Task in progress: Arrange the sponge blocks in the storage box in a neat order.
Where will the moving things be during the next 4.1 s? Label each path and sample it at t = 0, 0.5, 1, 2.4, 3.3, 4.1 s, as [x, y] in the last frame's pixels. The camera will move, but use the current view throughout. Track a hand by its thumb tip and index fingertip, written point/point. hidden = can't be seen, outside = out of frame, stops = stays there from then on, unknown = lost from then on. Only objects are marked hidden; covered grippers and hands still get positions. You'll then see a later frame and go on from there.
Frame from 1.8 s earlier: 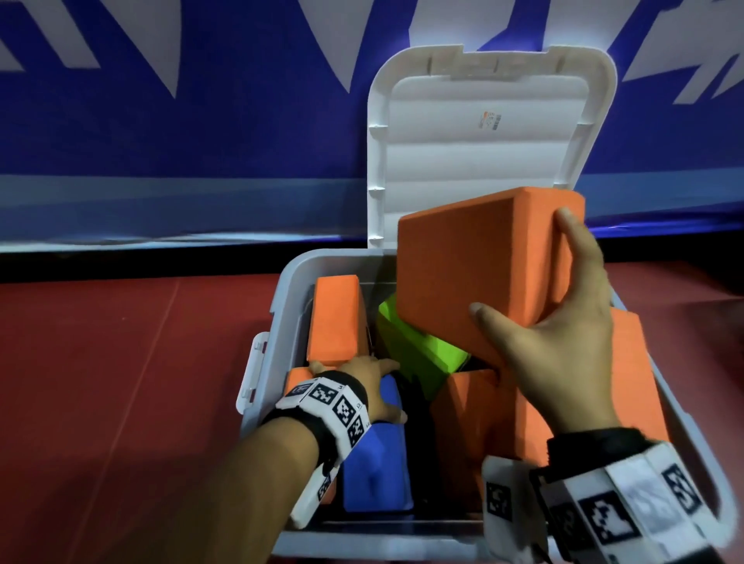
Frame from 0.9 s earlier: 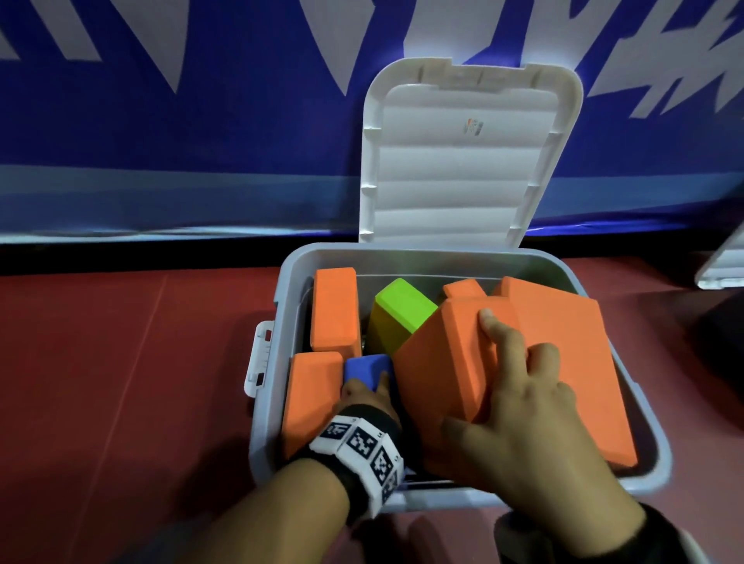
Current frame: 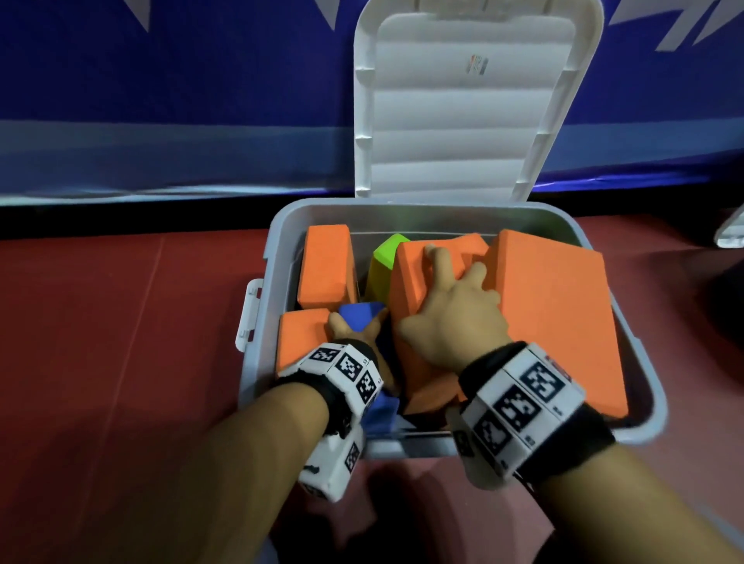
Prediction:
orange sponge block: [424, 314] [415, 318] [433, 335] stops
orange sponge block: [558, 316] [558, 316] [536, 301] [423, 217] [381, 197] [378, 191]
blue sponge block: [358, 323] [359, 320] [372, 356] [371, 343] stops
green sponge block: hidden hidden hidden [556, 304] [556, 304] [533, 261]
blue sponge block: hidden hidden hidden [549, 353] [533, 353] [530, 353]
right hand: [399, 314]/[428, 256] [382, 332]/[417, 282] [504, 304]/[537, 278] [483, 253]/[472, 185] [514, 370]/[521, 299] [499, 311]/[569, 287]

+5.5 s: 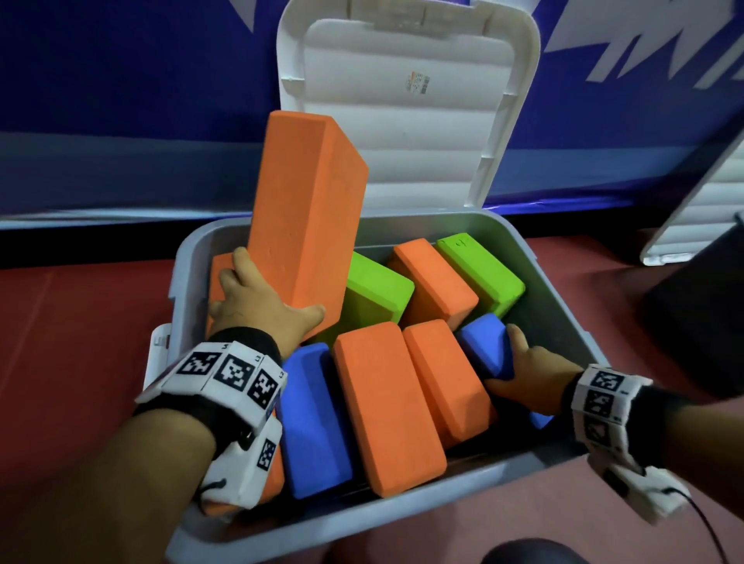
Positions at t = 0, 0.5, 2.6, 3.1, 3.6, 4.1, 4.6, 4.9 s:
orange sponge block: [388, 407] [388, 407] [388, 407] [371, 412] [359, 415] [370, 415] stops
orange sponge block: [307, 221] [305, 220] [306, 223] [305, 227] [303, 232] [258, 249] [237, 274] [322, 275]
green sponge block: [374, 291] [374, 291] [374, 291] [374, 291] [374, 291] [352, 300] [388, 280] [402, 276]
blue sponge block: [498, 358] [501, 359] [476, 368] stops
orange sponge block: [448, 380] [448, 380] [448, 380] [433, 379] [419, 379] [430, 409] stops
right hand: [479, 380]/[512, 321] [474, 369]/[523, 334] [344, 449]/[346, 363] unknown

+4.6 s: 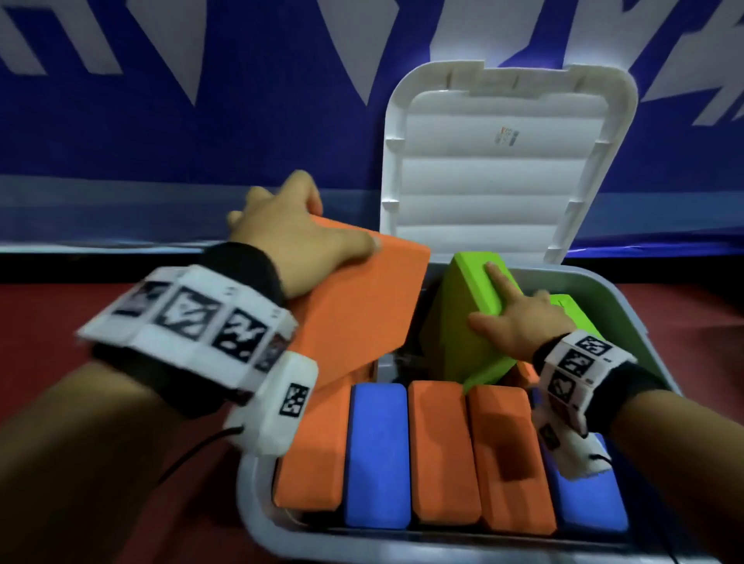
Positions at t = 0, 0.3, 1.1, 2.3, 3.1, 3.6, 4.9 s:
orange sponge block: [355, 302] [414, 308] [403, 327] [443, 329] stops
green sponge block: [471, 316] [486, 314] [451, 322] [490, 330] stops
orange sponge block: [525, 372] [525, 372] [525, 372] [500, 329] [538, 332] stops
green sponge block: [574, 316] [574, 316] [574, 316] [574, 316] [550, 321] [557, 326] [589, 333]
blue sponge block: [581, 477] [581, 477] [581, 477] [581, 477] [581, 477] [581, 477] [638, 431]
orange sponge block: [314, 451] [314, 451] [314, 451] [314, 451] [314, 451] [314, 451] [415, 449]
left hand: [377, 233]/[325, 215] [468, 256]/[399, 187] [399, 368]/[396, 325] [422, 426]/[408, 334] [382, 426]/[364, 322] [393, 419]/[371, 314] [445, 461]/[391, 372]
right hand: [469, 315]/[491, 261] [482, 313]/[510, 261] [429, 335]/[459, 304] [481, 347]/[505, 323] [535, 346]/[570, 320] [536, 346]/[575, 333] [620, 452]/[636, 365]

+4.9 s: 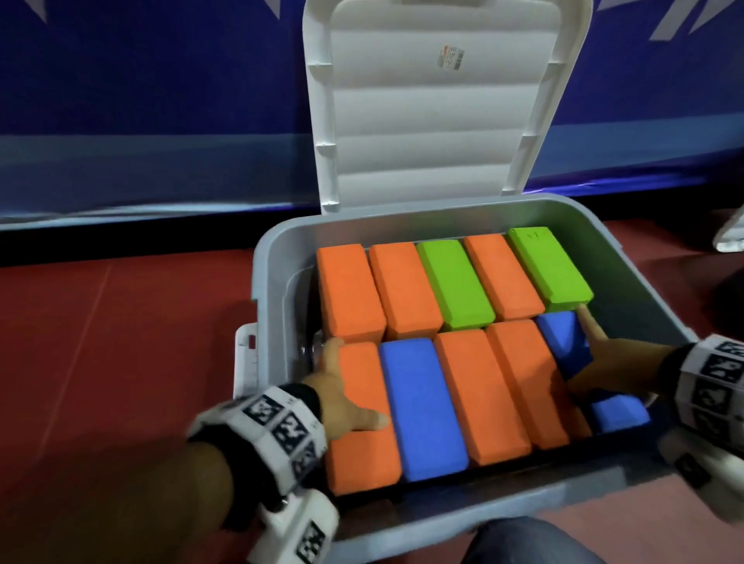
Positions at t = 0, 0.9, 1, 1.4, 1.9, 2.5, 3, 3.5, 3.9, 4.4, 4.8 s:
blue sponge block: [587, 370] [562, 383] [560, 383] [558, 383] [558, 383] [558, 383] [558, 383] [558, 383] hidden hidden hidden
orange sponge block: [359, 416] [317, 394] [319, 394] [317, 365] [317, 365] [317, 365] hidden hidden hidden hidden hidden
left hand: [393, 424]/[337, 336] [347, 408]/[322, 334] [342, 406]/[314, 332] [350, 417]/[314, 360] [622, 418]/[490, 338] outside outside outside outside outside outside
right hand: [570, 392]/[587, 304] [553, 427]/[566, 359] [553, 423]/[568, 353] [585, 456]/[585, 376] outside outside outside outside outside outside outside

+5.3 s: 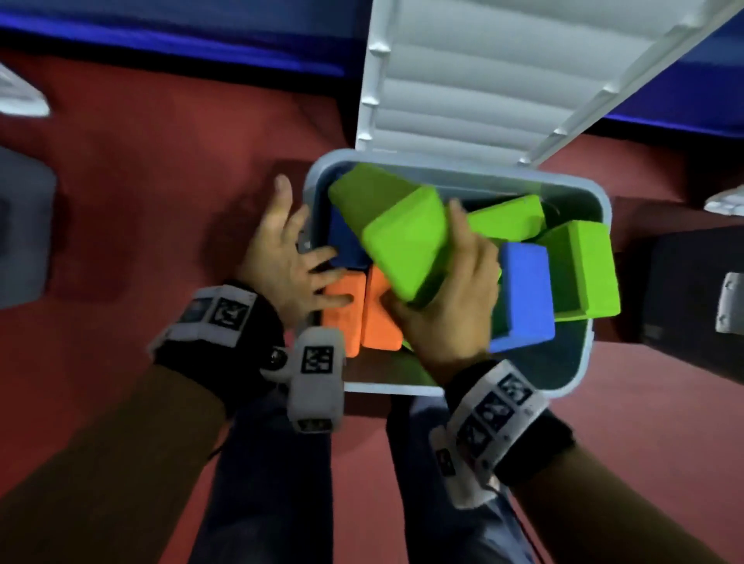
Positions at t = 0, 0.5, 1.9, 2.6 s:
green sponge block: [395, 230] [303, 270] [358, 232] [350, 232]
green sponge block: [448, 310] [451, 301] [472, 301] [414, 253]
left hand: [304, 176]/[337, 214] [311, 247]/[279, 199] [403, 209]/[369, 152] [449, 221]/[390, 150]
right hand: [390, 291]/[452, 207] [419, 287]/[493, 270] [447, 345]/[521, 265] [469, 298]/[466, 266]

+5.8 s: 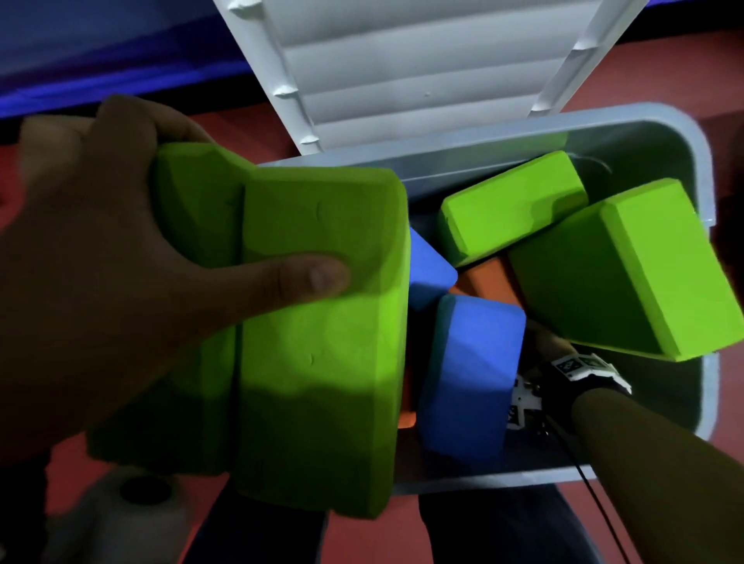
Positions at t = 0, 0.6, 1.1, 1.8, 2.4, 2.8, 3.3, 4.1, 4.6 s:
green sponge block: hidden hidden [159, 332] [161, 330] [187, 307] [199, 306] [226, 298] [161, 323] [169, 321]
green sponge block: hidden hidden [307, 335] [291, 329] [313, 314] [319, 311] [346, 302] [295, 322] [294, 329]
green sponge block: [634, 273] [634, 273] [634, 273] [634, 273] [513, 262] [543, 203] outside outside outside
blue sponge block: hidden [478, 404] [478, 404] [478, 404] [478, 404] [478, 404] [478, 404] [496, 341] [459, 383]
orange sponge block: hidden hidden [640, 318] [708, 335] [619, 405] stops

